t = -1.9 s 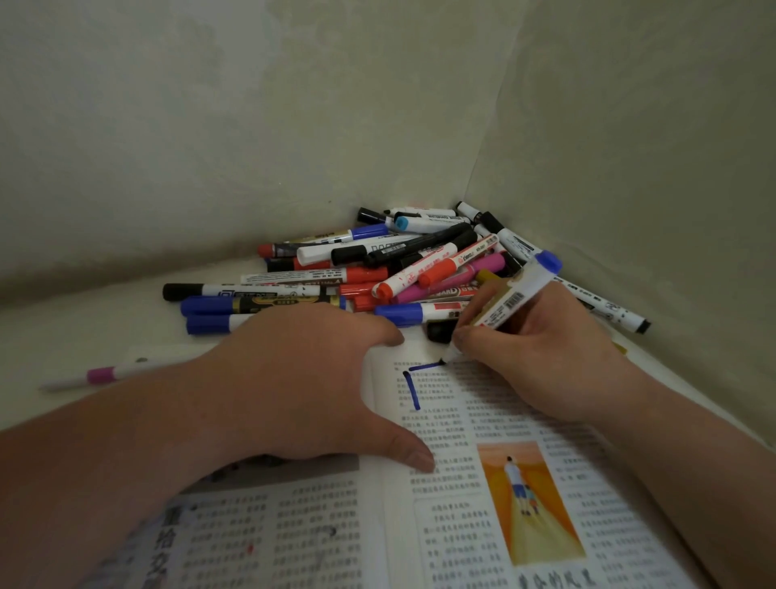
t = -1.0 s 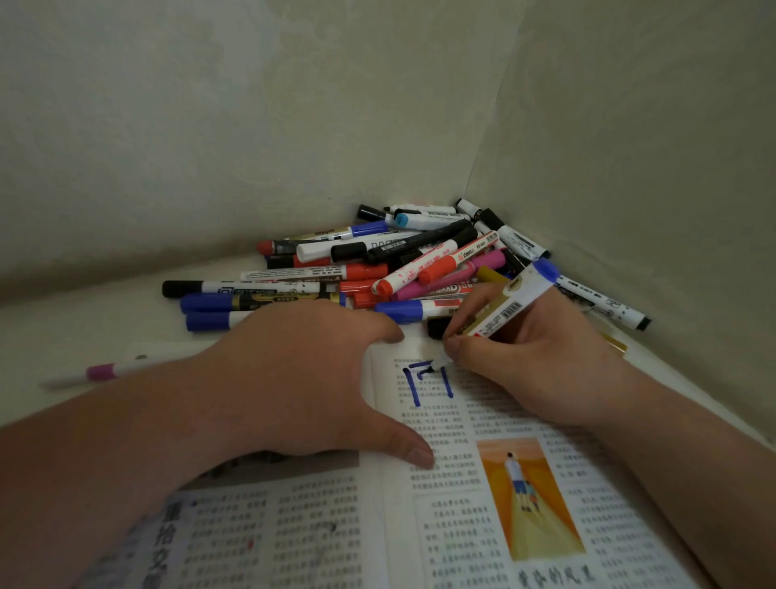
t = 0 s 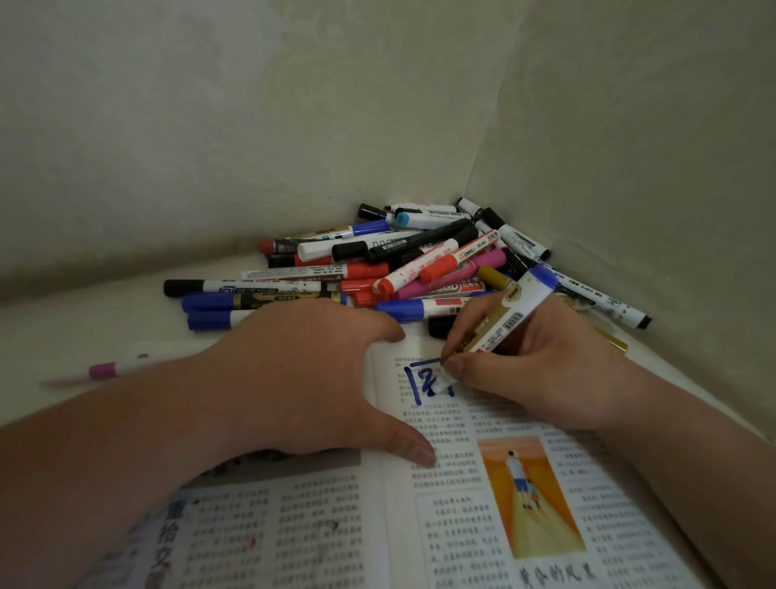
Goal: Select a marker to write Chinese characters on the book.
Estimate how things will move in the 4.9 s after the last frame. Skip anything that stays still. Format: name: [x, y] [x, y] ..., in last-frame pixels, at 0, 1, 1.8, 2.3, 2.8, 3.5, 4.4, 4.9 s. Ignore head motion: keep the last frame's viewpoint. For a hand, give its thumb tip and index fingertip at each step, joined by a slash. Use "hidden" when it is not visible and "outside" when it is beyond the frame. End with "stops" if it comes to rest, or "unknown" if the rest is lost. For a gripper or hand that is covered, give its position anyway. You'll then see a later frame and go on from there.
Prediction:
blue whiteboard marker with gold label: [502, 322] [509, 310] [542, 273] [499, 301] [463, 330] [418, 318] hidden outside
blue marker cap: hidden hidden [396, 322] [395, 319] [364, 315] [371, 313] outside outside
left hand: [454, 458]/[416, 316] [459, 457]/[424, 310] [414, 336]/[437, 277] [432, 337]/[440, 288] [427, 280]/[413, 312] [391, 231]/[394, 309] outside outside
right hand: [442, 357]/[447, 358] [459, 359]/[470, 359] [505, 271]/[520, 277] [496, 317]/[471, 285] [448, 356]/[425, 317] [427, 318]/[426, 327] unknown

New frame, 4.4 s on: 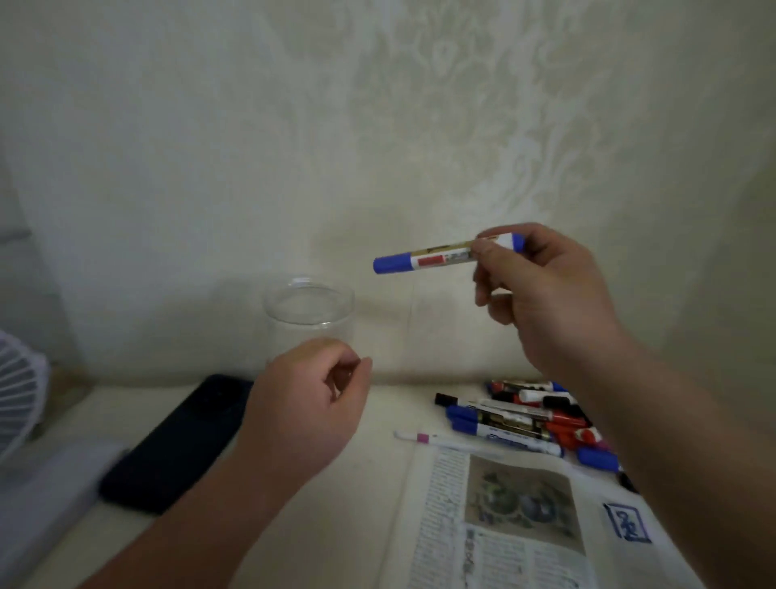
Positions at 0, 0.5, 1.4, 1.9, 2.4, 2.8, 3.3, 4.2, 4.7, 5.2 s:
blue whiteboard marker with gold label: [449, 254] [352, 305] [409, 346] [439, 369] stops
blue marker cap: [392, 264] [334, 341] [406, 367] [444, 381] stops
blue whiteboard marker with gold label: [612, 463] [612, 463] [612, 463] [612, 463] [656, 481] [678, 476] [657, 448] [737, 457] [729, 486] [729, 493]
blue marker cap: [595, 458] [595, 458] [595, 458] [595, 458] [614, 467] [618, 459] [617, 459] [614, 458] [624, 482] [618, 483]
clear plastic jar: [310, 330] [331, 360] [442, 356] [427, 344] stops
thin white pen with pink band: [446, 443] [446, 443] [446, 443] [509, 439] [578, 446] [599, 446] hidden hidden hidden hidden
left hand: [365, 361]/[353, 380] [363, 357]/[294, 295] [484, 344]/[438, 290] [513, 456]/[524, 433] [562, 454]/[586, 438] [656, 472]/[629, 429] [660, 462]/[671, 439] [625, 477]/[685, 435] [653, 490]/[671, 475] [637, 496]/[646, 480]
right hand: [476, 246]/[474, 246] [341, 272]/[357, 281] [580, 402]/[586, 396] [676, 478]/[656, 467] [678, 485]/[678, 473] [699, 479]/[688, 460] [674, 447]/[654, 437] [717, 406]/[703, 457] [685, 489]/[704, 496] [681, 494]/[691, 495]

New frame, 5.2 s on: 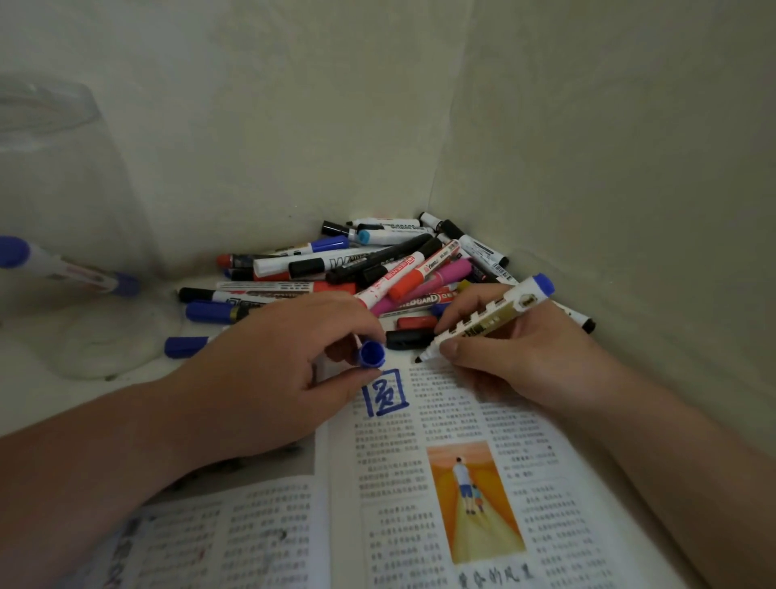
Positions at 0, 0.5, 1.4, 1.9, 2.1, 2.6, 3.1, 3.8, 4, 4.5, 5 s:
blue whiteboard marker with gold label: [487, 317] [478, 324] [491, 327] [484, 341] [488, 335] [500, 316] [498, 315] [452, 336] [450, 333] [427, 335] [400, 339]
blue marker cap: [370, 353] [367, 338] [368, 350] [367, 352] [367, 352] [367, 357] [374, 356] [396, 403] [398, 399] [395, 401] [383, 398]
thin white pen with pink band: hidden hidden hidden hidden hidden hidden hidden [243, 329] [243, 329] [243, 329] [343, 323]
left hand: [378, 369]/[390, 343] [378, 359]/[394, 315] [377, 369]/[397, 339] [377, 372]/[397, 341] [377, 372]/[397, 341] [378, 375]/[400, 321] [388, 374]/[393, 346] [411, 403]/[425, 257] [413, 403]/[428, 265] [405, 405]/[425, 291] [339, 295]/[333, 299]
right hand: [436, 340]/[444, 339] [429, 348]/[436, 355] [436, 369]/[450, 370] [432, 375]/[440, 373] [436, 377]/[448, 378] [443, 349]/[456, 357] [452, 351]/[458, 362] [396, 368]/[400, 371] [401, 337]/[397, 316] [424, 315]/[441, 254] [395, 311]/[401, 229]

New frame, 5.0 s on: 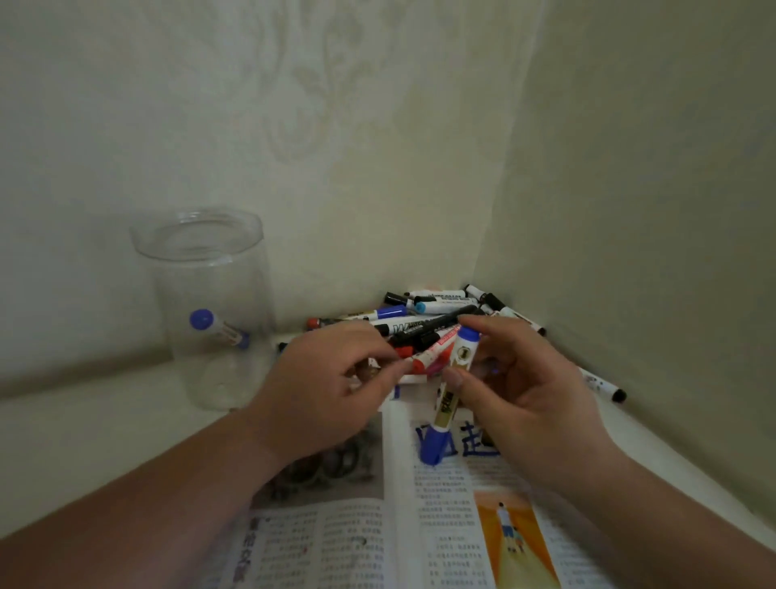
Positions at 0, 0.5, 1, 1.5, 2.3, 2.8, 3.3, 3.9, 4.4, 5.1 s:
blue whiteboard marker with gold label: [450, 395] [314, 140] [222, 331] stops
blue marker cap: [434, 446] [271, 200] [201, 374] stops
yellow double-ended marker: [496, 450] [496, 450] [496, 450] [580, 468] [475, 386] [438, 362] [475, 416] [452, 358] [553, 337] [579, 390]
large yellow marker cap: hidden [527, 478] [527, 478] [631, 494] [525, 376] [476, 345] hidden hidden [411, 400] [463, 520]
small yellow marker cap: hidden [485, 438] [485, 438] [504, 433] [420, 394] [471, 414] [534, 439] [495, 338] [610, 297] [622, 369]
thin white pen with pink band: [410, 379] [381, 380] [388, 379] [422, 379] hidden hidden hidden hidden hidden [373, 379]
left hand: [409, 358]/[402, 360] [356, 317]/[351, 332] [371, 350]/[374, 348] [424, 393]/[426, 391] [434, 394]/[427, 394] [437, 380]/[450, 349] [452, 410]/[459, 386] [445, 376]/[464, 368] [436, 424]/[459, 352] [474, 538]/[508, 508]
right hand: [453, 373]/[458, 314] [318, 65]/[329, 32] [354, 228]/[346, 210] [506, 446]/[502, 429] [506, 401]/[498, 368] [447, 358]/[439, 365] [471, 376]/[441, 414] [459, 364]/[448, 362] [535, 296]/[559, 322] [537, 410]/[539, 399]

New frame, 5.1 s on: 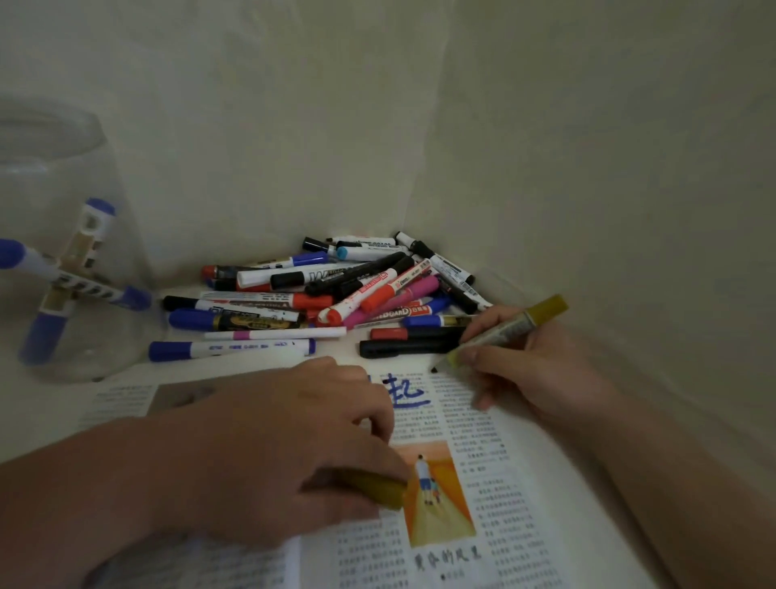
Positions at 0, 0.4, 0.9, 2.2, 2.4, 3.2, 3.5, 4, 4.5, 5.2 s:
yellow double-ended marker: [503, 333] [497, 334] [500, 339] [505, 333] [504, 331] [513, 328] [515, 332] [485, 322] [424, 349] [385, 354]
large yellow marker cap: [370, 487] [348, 362] [340, 349] [336, 365] [336, 366] [340, 358] [342, 361] [359, 379] [379, 403] [357, 427]
small yellow marker cap: [547, 310] [538, 311] [540, 312] [546, 304] [546, 302] [550, 298] [545, 298] [548, 301] [459, 305] [402, 304]
left hand: [387, 500]/[426, 462] [362, 379]/[375, 346] [343, 370]/[362, 329] [351, 389]/[362, 345] [357, 389]/[364, 344] [346, 382]/[360, 339] [351, 388]/[361, 340] [370, 400]/[376, 372] [388, 425]/[392, 403] [382, 401]/[380, 396]
right hand: [461, 358]/[464, 346] [452, 348]/[462, 349] [456, 360]/[465, 359] [466, 349]/[475, 353] [468, 350]/[476, 353] [467, 346]/[482, 350] [474, 360]/[484, 359] [446, 348]/[433, 323] [391, 375]/[385, 370] [356, 379]/[349, 365]

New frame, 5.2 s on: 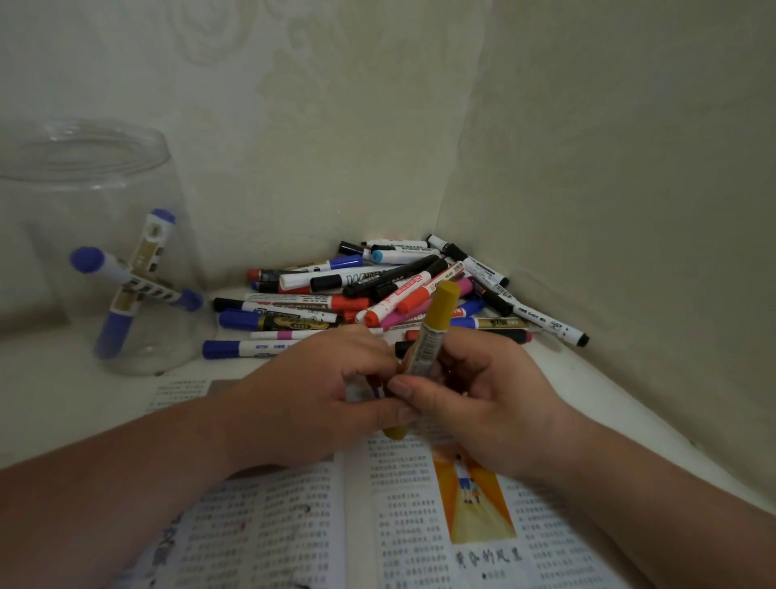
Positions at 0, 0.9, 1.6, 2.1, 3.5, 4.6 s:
yellow double-ended marker: [424, 355] [422, 341] [512, 319] [473, 354] [449, 388] [458, 373]
large yellow marker cap: [398, 425] [481, 326] [568, 301] [517, 320] [489, 348] [493, 331]
small yellow marker cap: [441, 306] hidden [348, 337] hidden hidden hidden
left hand: [422, 401]/[418, 396] [407, 350]/[431, 322] [369, 344]/[398, 314] [363, 433]/[389, 401] [390, 523]/[404, 370] [390, 529]/[406, 363]
right hand: [397, 378]/[390, 364] [460, 350]/[447, 319] [475, 320]/[491, 321] [420, 410]/[413, 389] [393, 435]/[404, 428] [410, 414]/[422, 411]

